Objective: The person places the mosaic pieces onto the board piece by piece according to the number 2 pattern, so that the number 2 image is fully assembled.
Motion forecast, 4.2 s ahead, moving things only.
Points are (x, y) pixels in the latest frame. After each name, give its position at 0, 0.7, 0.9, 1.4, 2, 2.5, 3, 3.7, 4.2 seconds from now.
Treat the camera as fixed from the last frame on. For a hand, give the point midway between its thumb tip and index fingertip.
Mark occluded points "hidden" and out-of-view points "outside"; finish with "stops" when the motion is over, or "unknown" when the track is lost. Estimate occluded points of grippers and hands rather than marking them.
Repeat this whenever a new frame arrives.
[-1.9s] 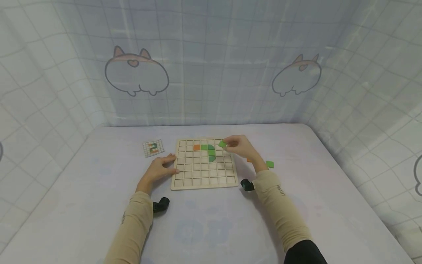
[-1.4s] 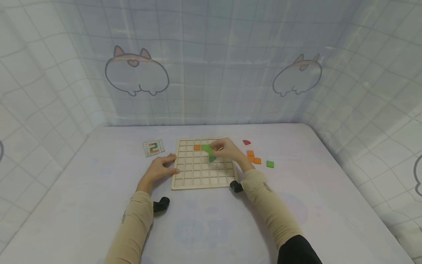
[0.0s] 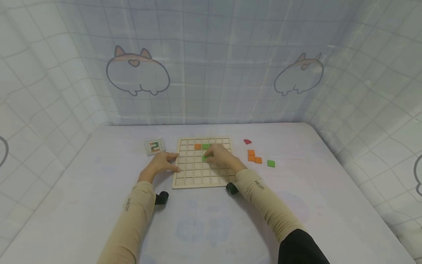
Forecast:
right hand: (199, 159) (217, 146) (234, 145) (261, 158) (266, 164) (256, 161) (258, 161) (245, 142) (245, 144)

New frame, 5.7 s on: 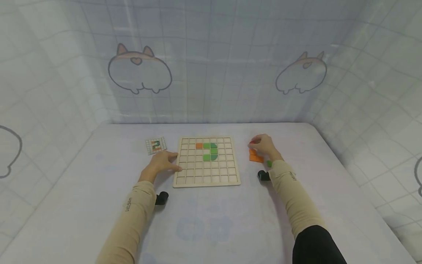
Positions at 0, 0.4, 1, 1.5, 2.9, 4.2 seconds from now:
red quarter-circle tile: (251, 143) (252, 143) (241, 137) (223, 137) (198, 159) (199, 159)
right hand: (246, 144) (246, 144) (236, 138) (217, 139) (190, 160) (215, 145)

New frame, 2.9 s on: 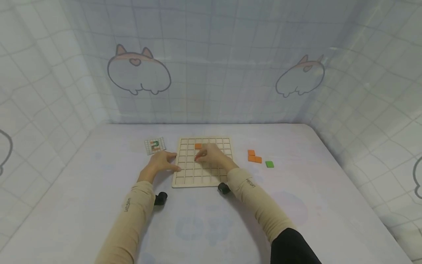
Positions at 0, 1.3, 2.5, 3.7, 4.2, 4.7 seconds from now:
light green square tile: (270, 164) (270, 164) (269, 164) (237, 144) (215, 149) (200, 158)
right hand: (189, 160) (214, 145) (264, 166) (233, 146) (211, 151) (194, 161)

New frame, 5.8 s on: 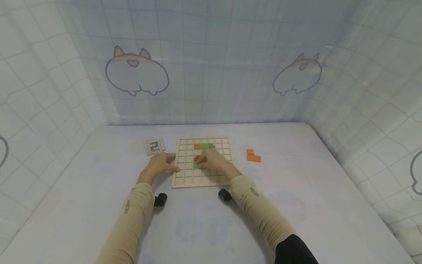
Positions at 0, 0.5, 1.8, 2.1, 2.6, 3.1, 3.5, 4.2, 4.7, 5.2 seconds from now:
orange square tile: (257, 158) (257, 158) (257, 159) (257, 159) (258, 159) (258, 158) (252, 156) (229, 153) (217, 156) (197, 164)
right hand: (191, 167) (220, 151) (254, 161) (255, 161) (255, 161) (255, 160) (248, 157) (226, 155) (212, 158) (190, 166)

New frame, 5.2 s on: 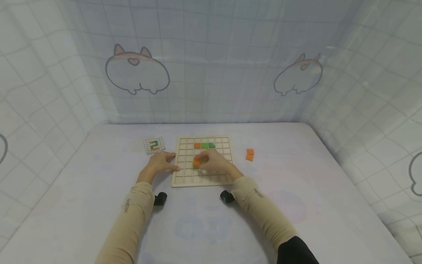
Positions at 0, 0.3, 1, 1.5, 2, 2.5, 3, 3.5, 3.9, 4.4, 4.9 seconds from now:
orange square tile: (197, 163) (195, 167) (194, 170) (195, 172) stops
orange square tile: (250, 158) (250, 158) (250, 158) (250, 158) (250, 158) (250, 158) (249, 156) (250, 156) (247, 150) (236, 149) (222, 150)
right hand: (190, 165) (189, 169) (186, 172) (185, 174) (203, 160) (244, 154) (246, 157) (247, 158) (244, 153) (233, 151) (217, 153)

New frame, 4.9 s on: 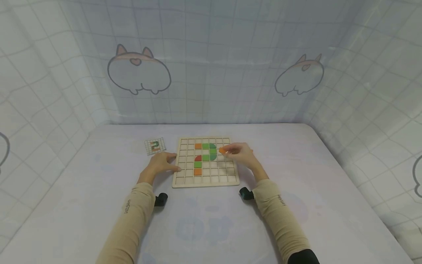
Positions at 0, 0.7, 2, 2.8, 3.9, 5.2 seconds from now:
orange square tile: (222, 150) (210, 157) (205, 172) stops
orange square tile: (251, 151) (251, 151) (251, 151) (251, 151) (251, 154) (233, 149)
right hand: (218, 153) (203, 160) (196, 174) (208, 160) (247, 154) (228, 149)

